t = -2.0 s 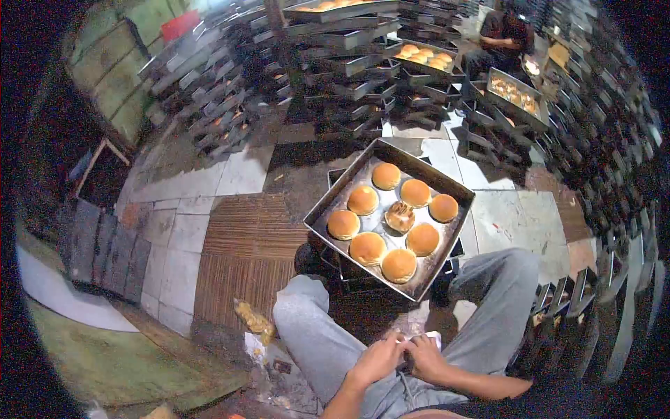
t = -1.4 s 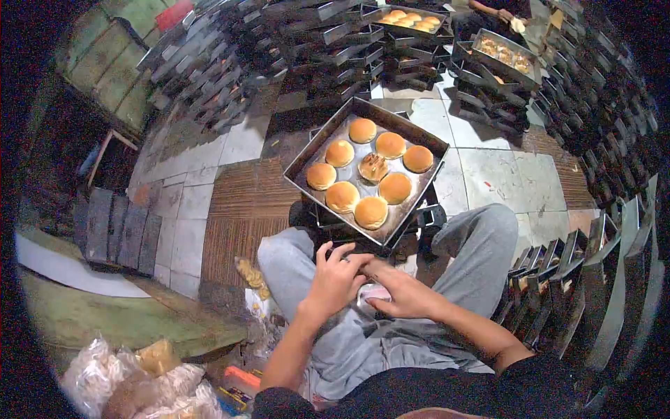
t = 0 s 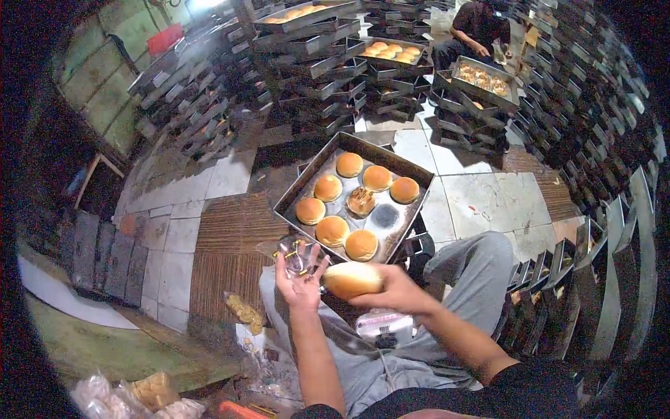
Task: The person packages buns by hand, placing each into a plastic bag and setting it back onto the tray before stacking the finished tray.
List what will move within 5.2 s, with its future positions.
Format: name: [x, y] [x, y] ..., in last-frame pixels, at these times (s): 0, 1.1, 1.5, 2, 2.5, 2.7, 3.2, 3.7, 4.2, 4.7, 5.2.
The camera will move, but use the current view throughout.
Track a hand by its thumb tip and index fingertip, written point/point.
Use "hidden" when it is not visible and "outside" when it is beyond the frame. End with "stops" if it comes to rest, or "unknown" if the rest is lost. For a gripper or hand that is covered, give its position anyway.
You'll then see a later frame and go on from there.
round golden bun: [352, 280] [326, 281] [283, 281] [304, 318] [291, 305] [296, 305] [301, 301] [309, 325] [375, 235] [391, 214] [391, 214]
clear printed plastic bag: [298, 257] [325, 285] [287, 281] [309, 316] [298, 303] [301, 302] [305, 299] [310, 325] [377, 235] [391, 214] [391, 214]
left hand: [277, 255]/[288, 246] [283, 278]/[301, 264] [244, 283]/[268, 263] [282, 338]/[274, 332] [254, 313]/[254, 313] [248, 304]/[244, 306] [249, 301]/[248, 308] [289, 343]/[287, 344] [329, 296]/[332, 280] [366, 318]/[362, 318] [364, 307]/[366, 297]
right hand: [362, 301]/[351, 269] [342, 311]/[347, 310] [376, 326]/[373, 317] [313, 310]/[306, 299] [305, 284]/[302, 283] [293, 279]/[294, 278] [302, 272]/[305, 273] [322, 311]/[323, 321] [393, 215]/[397, 212] [381, 328]/[376, 318] [386, 323]/[377, 301]

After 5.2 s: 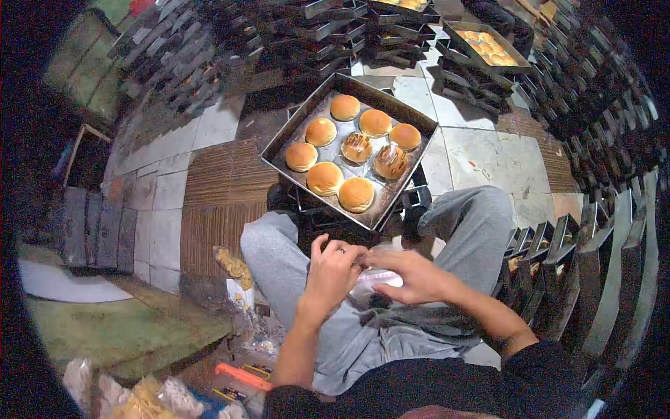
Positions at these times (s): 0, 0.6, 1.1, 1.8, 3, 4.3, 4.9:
round golden bun: [356, 194] [356, 194] [358, 200] [310, 199] [293, 276] [368, 193] [368, 193]
clear printed plastic bag: [368, 272] [268, 217] [282, 213] [311, 200] [297, 273] [368, 193] [368, 193]
left hand: [358, 266]/[362, 255] [248, 211]/[254, 203] [249, 213]/[263, 199] [283, 214]/[307, 193] [256, 284]/[252, 278] [281, 310]/[267, 298] [290, 266]/[280, 252]
right hand: [383, 286]/[373, 261] [332, 217]/[334, 206] [357, 187]/[361, 187] [319, 251]/[302, 229] [297, 266]/[297, 263] [389, 189]/[400, 180] [384, 293]/[373, 285]

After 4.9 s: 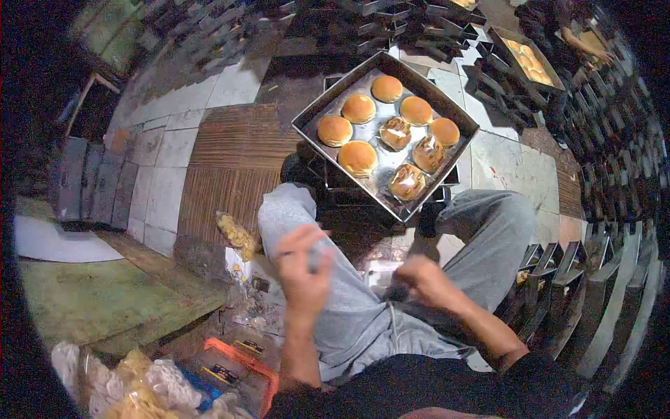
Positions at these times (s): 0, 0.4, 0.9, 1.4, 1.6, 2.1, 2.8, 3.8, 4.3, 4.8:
round golden bun: [357, 158] [357, 158] [357, 158] [363, 164] [395, 211] [346, 177] [318, 230] [297, 242] [343, 259] [366, 158]
clear printed plastic bag: hidden [403, 259] [285, 185] [301, 179] [314, 186] [336, 177] [320, 232] [300, 239] [343, 259] [366, 158]
left hand: [326, 253]/[317, 236] [397, 259]/[408, 243] [281, 181]/[285, 172] [278, 175]/[293, 162] [282, 181]/[300, 171] [309, 201]/[344, 172] [281, 254]/[312, 221] [254, 249]/[250, 258] [320, 288]/[314, 266] [294, 332]/[284, 325]
right hand: [411, 290]/[401, 280] [424, 292]/[416, 253] [348, 223]/[336, 198] [364, 154]/[369, 154] [411, 212]/[388, 197] [362, 242]/[351, 216] [357, 239]/[349, 223] [324, 206]/[329, 212] [356, 233]/[342, 221] [404, 117]/[415, 117]

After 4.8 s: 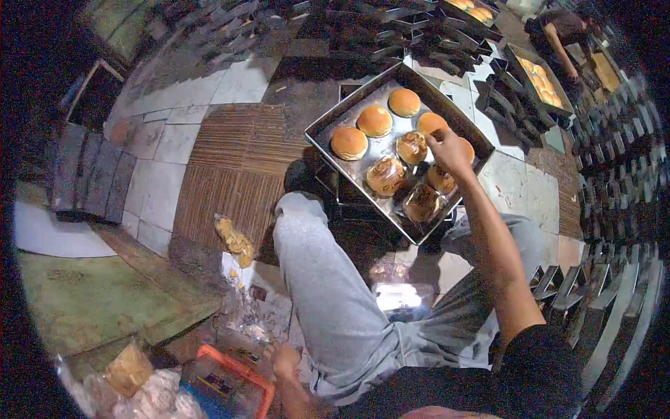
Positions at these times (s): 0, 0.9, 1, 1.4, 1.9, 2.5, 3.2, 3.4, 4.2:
bun in printed wrapper: [412, 148] [410, 226] [410, 225] [381, 236] [337, 288] [344, 281] [367, 239] [412, 158] [411, 150]
left hand: [293, 344]/[282, 336] [377, 250]/[370, 224] [399, 261]/[376, 236] [363, 264]/[354, 271] [300, 331]/[294, 324] [297, 261]/[278, 269] [383, 296]/[374, 275] [388, 285]/[381, 263] [401, 291]/[400, 279]
right hand: [425, 135]/[434, 135] [481, 248]/[488, 225] [478, 251]/[468, 229] [434, 253]/[435, 248] [387, 292]/[385, 280] [335, 236]/[339, 234] [387, 236]/[376, 226] [439, 184]/[450, 171] [437, 296]/[435, 283]

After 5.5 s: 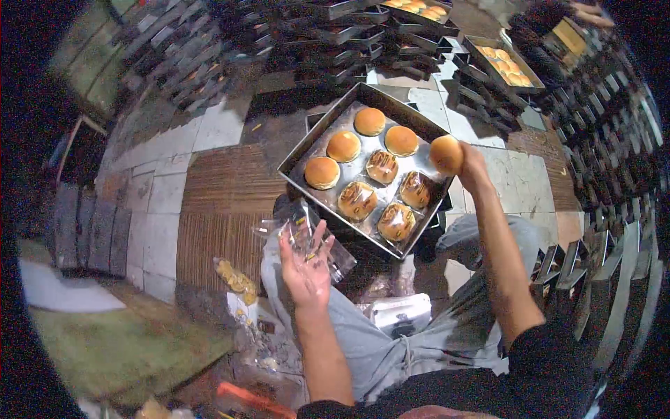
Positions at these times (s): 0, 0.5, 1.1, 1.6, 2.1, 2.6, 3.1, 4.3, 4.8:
round golden bun: [446, 155] [351, 273] [311, 239] [318, 307] [338, 306] [328, 296] [321, 308] [435, 159] [435, 159]
clear printed plastic bag: [307, 241] [310, 221] [312, 237] [318, 294] [346, 293] [330, 284] [321, 305] [435, 159] [435, 159]
clear printed plastic bag: hidden hidden hidden hidden hidden hidden hidden [407, 292] [406, 248]
left hand: [277, 242]/[291, 223] [290, 239]/[317, 221] [279, 250]/[306, 224] [301, 323]/[289, 311] [274, 316]/[271, 317] [248, 295]/[246, 303] [316, 344]/[312, 339] [402, 307]/[393, 298] [436, 293]/[434, 262]
right hand: [459, 140]/[448, 143] [380, 311]/[360, 295] [369, 333]/[366, 330] [340, 298]/[339, 295] [341, 277]/[341, 271] [315, 248]/[321, 252] [340, 297]/[337, 306] [425, 298]/[418, 286] [402, 307]/[413, 243]

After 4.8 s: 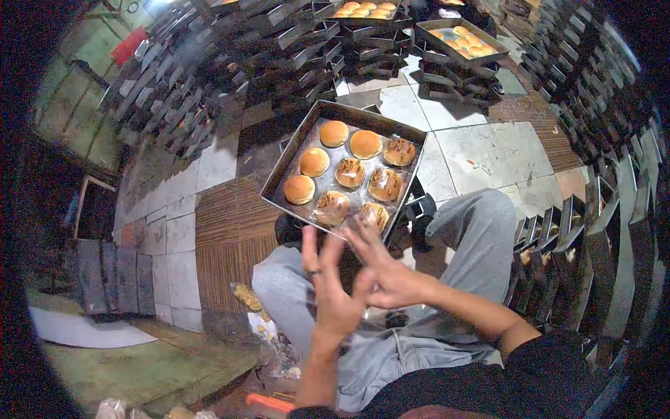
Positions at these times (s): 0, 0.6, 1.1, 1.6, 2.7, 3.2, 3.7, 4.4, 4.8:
round golden bun: [365, 145] [362, 145] [337, 259] [292, 243] [297, 312] [276, 286] [285, 300] [319, 303] [348, 165]
clear printed plastic bag: [343, 239] [259, 238] [278, 240] [287, 245] [299, 312] [277, 286] [287, 298] [321, 302] [350, 164]
left hand: [378, 275]/[367, 247] [247, 246]/[257, 228] [265, 248]/[275, 232] [275, 252]/[300, 229] [273, 318]/[273, 318] [256, 301]/[259, 307] [262, 314]/[260, 322] [322, 327]/[306, 318] [304, 338]/[282, 327]
right hand: [360, 293]/[351, 234] [357, 136]/[369, 133] [350, 276]/[336, 248] [314, 286]/[303, 270] [325, 290]/[321, 286] [307, 271]/[310, 269] [309, 274]/[313, 269] [335, 276]/[328, 285] [374, 158]/[378, 158]

